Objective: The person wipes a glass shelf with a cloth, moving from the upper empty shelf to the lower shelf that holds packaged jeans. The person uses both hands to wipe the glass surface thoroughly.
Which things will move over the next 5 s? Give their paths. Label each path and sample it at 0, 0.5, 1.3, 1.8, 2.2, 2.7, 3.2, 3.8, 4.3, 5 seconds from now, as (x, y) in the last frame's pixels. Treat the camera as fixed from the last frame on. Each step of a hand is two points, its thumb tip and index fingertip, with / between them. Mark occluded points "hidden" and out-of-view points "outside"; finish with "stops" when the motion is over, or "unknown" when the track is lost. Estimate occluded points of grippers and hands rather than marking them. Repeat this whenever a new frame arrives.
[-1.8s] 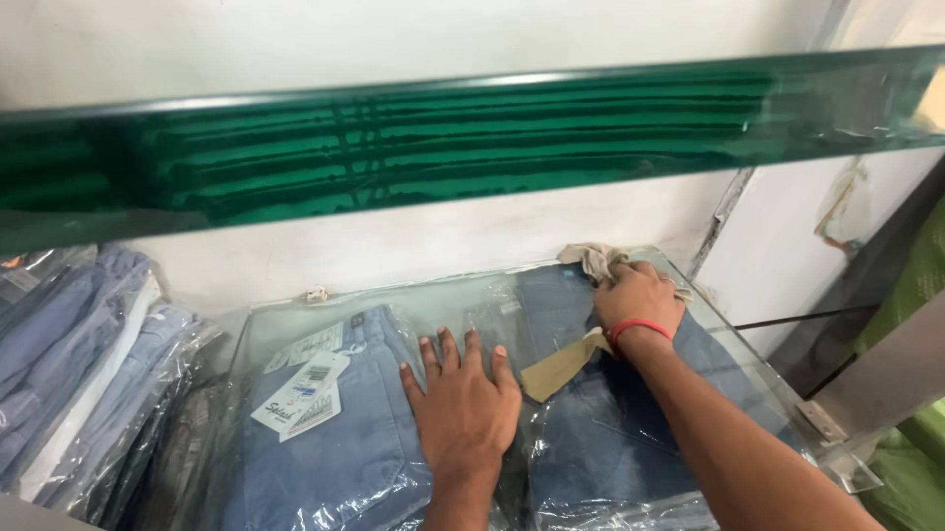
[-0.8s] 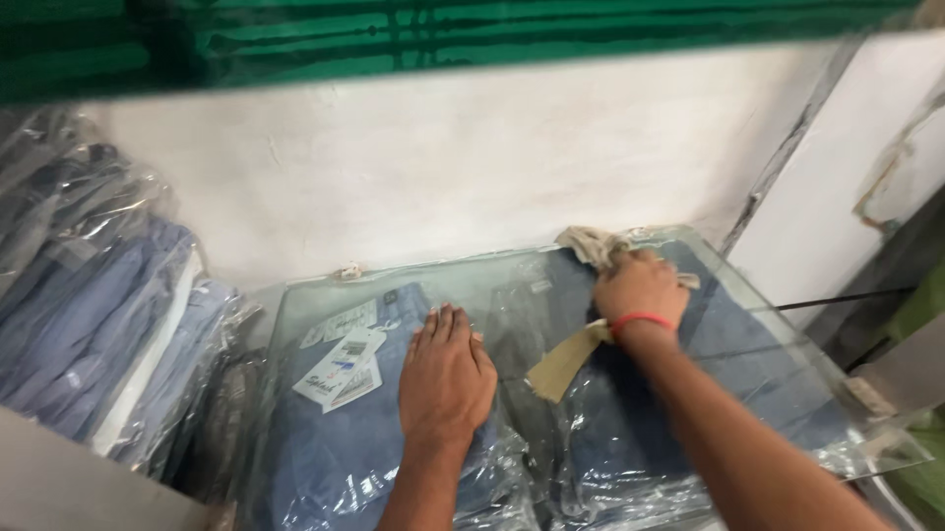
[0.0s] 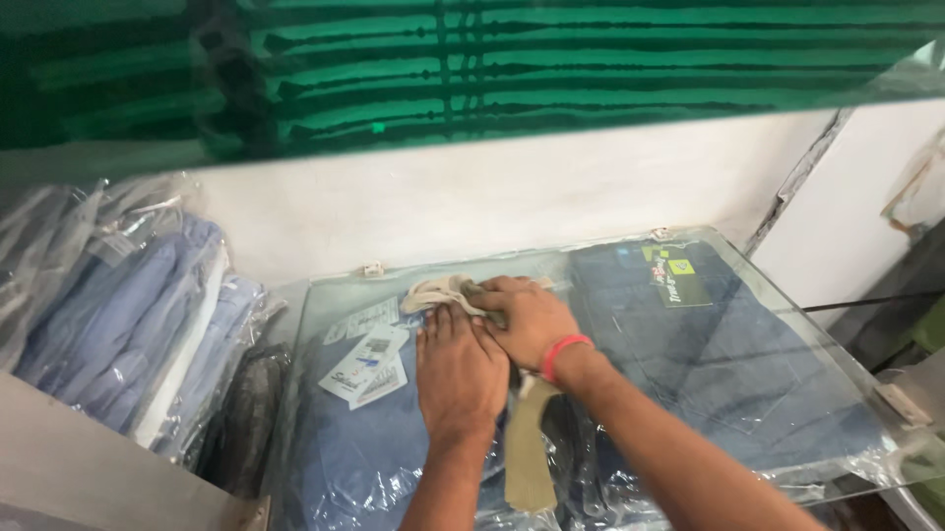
beige cleaning cloth: (459, 298) (417, 292) (490, 261) (386, 288) (344, 293) (333, 305) (316, 350) (403, 378) (403, 519) (406, 525)
left hand: (477, 322)/(452, 303) (455, 309)/(438, 290) (416, 343)/(397, 321) (384, 328)/(367, 313) (377, 325)/(351, 312) (367, 326)/(343, 310) (366, 325)/(346, 305) (338, 347)/(333, 324) (318, 379)/(304, 361) (315, 389)/(319, 373)
right hand: (480, 319)/(473, 296) (442, 308)/(432, 288) (497, 284)/(501, 272) (403, 321)/(418, 300) (379, 308)/(376, 292) (361, 326)/(372, 321) (355, 336)/(361, 319) (399, 387)/(387, 370) (369, 439)/(351, 407) (343, 463)/(334, 417)

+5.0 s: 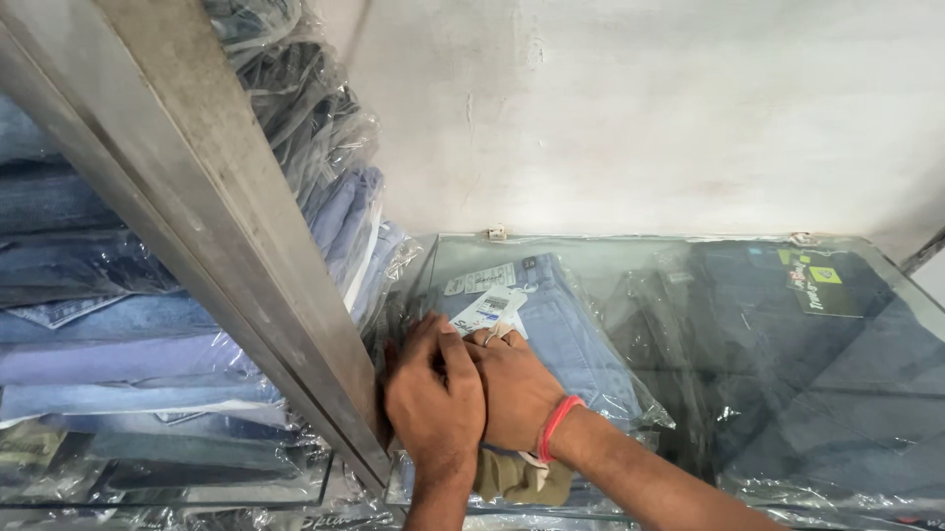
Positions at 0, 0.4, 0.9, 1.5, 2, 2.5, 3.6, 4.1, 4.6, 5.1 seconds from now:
beige cleaning cloth: (502, 472) (518, 478) (525, 469) (522, 473) (533, 470) (535, 474) (498, 257) (590, 261) (611, 264) (694, 254)
left hand: (444, 331)/(442, 319) (445, 351)/(444, 342) (451, 332)/(434, 318) (479, 342)/(439, 309) (495, 348)/(437, 305) (499, 353)/(440, 304) (487, 332)/(459, 301) (485, 345)/(463, 320) (497, 350)/(472, 317) (558, 333)/(526, 298)
right hand: (452, 404)/(445, 363) (452, 418)/(443, 377) (446, 420)/(442, 386) (445, 418)/(433, 394) (441, 408)/(431, 382) (425, 397)/(404, 366) (503, 308)/(521, 286) (585, 288)/(603, 272) (596, 307)/(646, 259) (712, 271)/(714, 261)

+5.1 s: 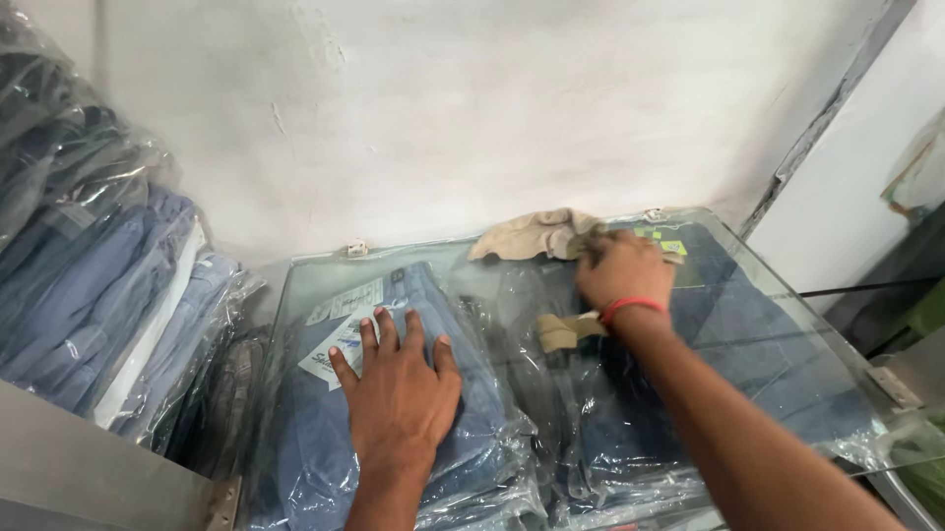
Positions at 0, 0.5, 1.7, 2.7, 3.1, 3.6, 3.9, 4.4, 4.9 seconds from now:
beige cleaning cloth: (569, 240) (575, 258) (617, 255) (655, 270) (693, 264) (656, 256) (515, 294) (513, 298) (514, 287)
left hand: (437, 344)/(406, 312) (455, 334)/(417, 303) (534, 322)/(502, 287) (550, 328)/(499, 289) (547, 328)/(499, 286) (537, 336)/(501, 306) (529, 337)/(506, 325) (530, 340)/(505, 329) (530, 333)/(502, 307)
right hand: (586, 255)/(588, 244) (595, 267)/(588, 257) (604, 285)/(614, 281) (654, 302)/(666, 294) (694, 284)/(700, 276) (672, 270)/(667, 259) (561, 334)/(550, 320) (559, 326)/(548, 308) (562, 321)/(549, 306)

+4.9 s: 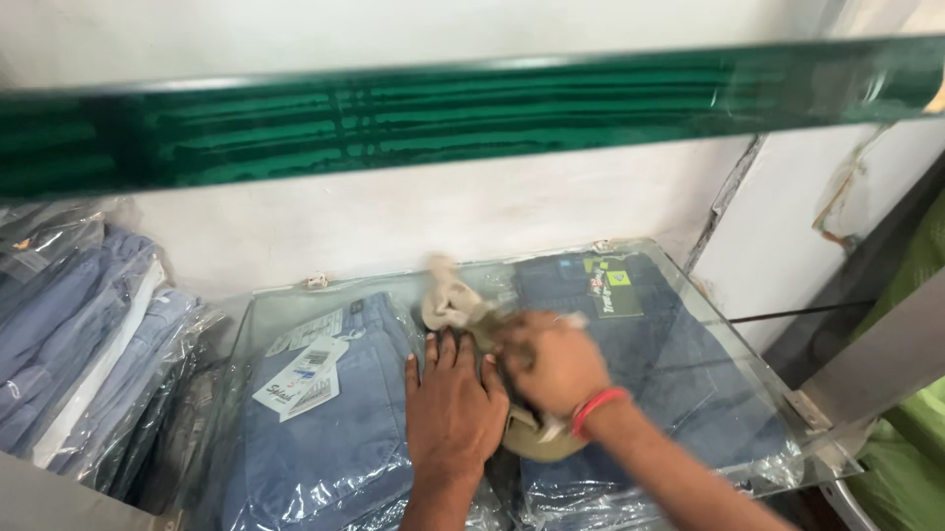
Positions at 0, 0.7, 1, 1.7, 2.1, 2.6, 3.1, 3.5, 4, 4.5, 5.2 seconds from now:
beige cleaning cloth: (472, 314) (579, 279) (445, 310) (549, 292) (459, 304) (477, 317) (496, 298) (480, 301) (495, 298) (493, 304) (574, 276)
left hand: (485, 360)/(462, 334) (479, 349)/(450, 329) (473, 346)/(448, 325) (472, 345)/(444, 327) (465, 347)/(443, 326) (469, 344)/(444, 322) (477, 342)/(458, 332) (483, 334)/(461, 313) (475, 334)/(455, 315) (472, 339)/(456, 325) (472, 331)/(448, 313)
right hand: (518, 347)/(508, 332) (585, 281)/(596, 285) (491, 348)/(487, 337) (554, 306)/(551, 295) (506, 326)/(505, 313) (522, 339)/(511, 323) (539, 323)/(535, 308) (542, 330)/(525, 302) (526, 320)/(526, 309) (538, 315)/(534, 306) (561, 293)/(569, 293)

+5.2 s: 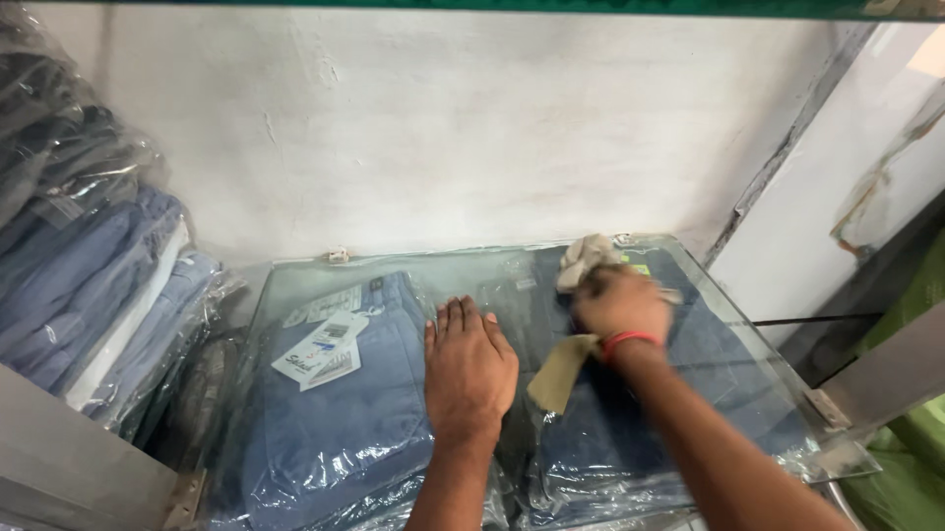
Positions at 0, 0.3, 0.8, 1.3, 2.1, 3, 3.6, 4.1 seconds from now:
beige cleaning cloth: (591, 268) (468, 295) (479, 296) (450, 301) (533, 292) (451, 289) (418, 282) (562, 265)
left hand: (489, 316)/(464, 298) (484, 319)/(463, 306) (482, 321)/(463, 306) (475, 332)/(454, 312) (455, 323)/(438, 307) (418, 332)/(396, 317) stops
right hand: (577, 285)/(584, 285) (510, 322)/(505, 305) (515, 347)/(510, 330) (484, 340)/(483, 331) (556, 291)/(563, 283) (441, 319)/(460, 300) (414, 338)/(417, 323) (546, 292)/(577, 312)

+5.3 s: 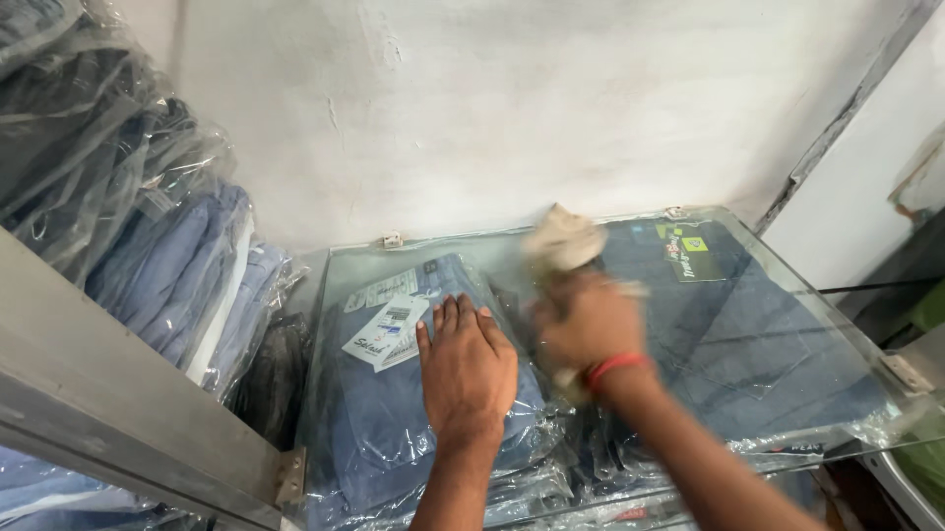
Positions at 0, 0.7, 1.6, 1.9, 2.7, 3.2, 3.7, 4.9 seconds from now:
beige cleaning cloth: (564, 255) (480, 282) (591, 285) (640, 241) outside (865, 80) outside outside
left hand: (482, 314)/(459, 298) (517, 321)/(502, 292) (601, 335)/(561, 260) (776, 316)/(702, 137) outside outside/(474, 95) outside/(524, 85) outside/(852, 67)
right hand: (542, 311)/(556, 296) (526, 328)/(520, 315) (590, 327)/(580, 295) (721, 308)/(733, 249) outside (926, 142)/outside (721, 32)/outside outside

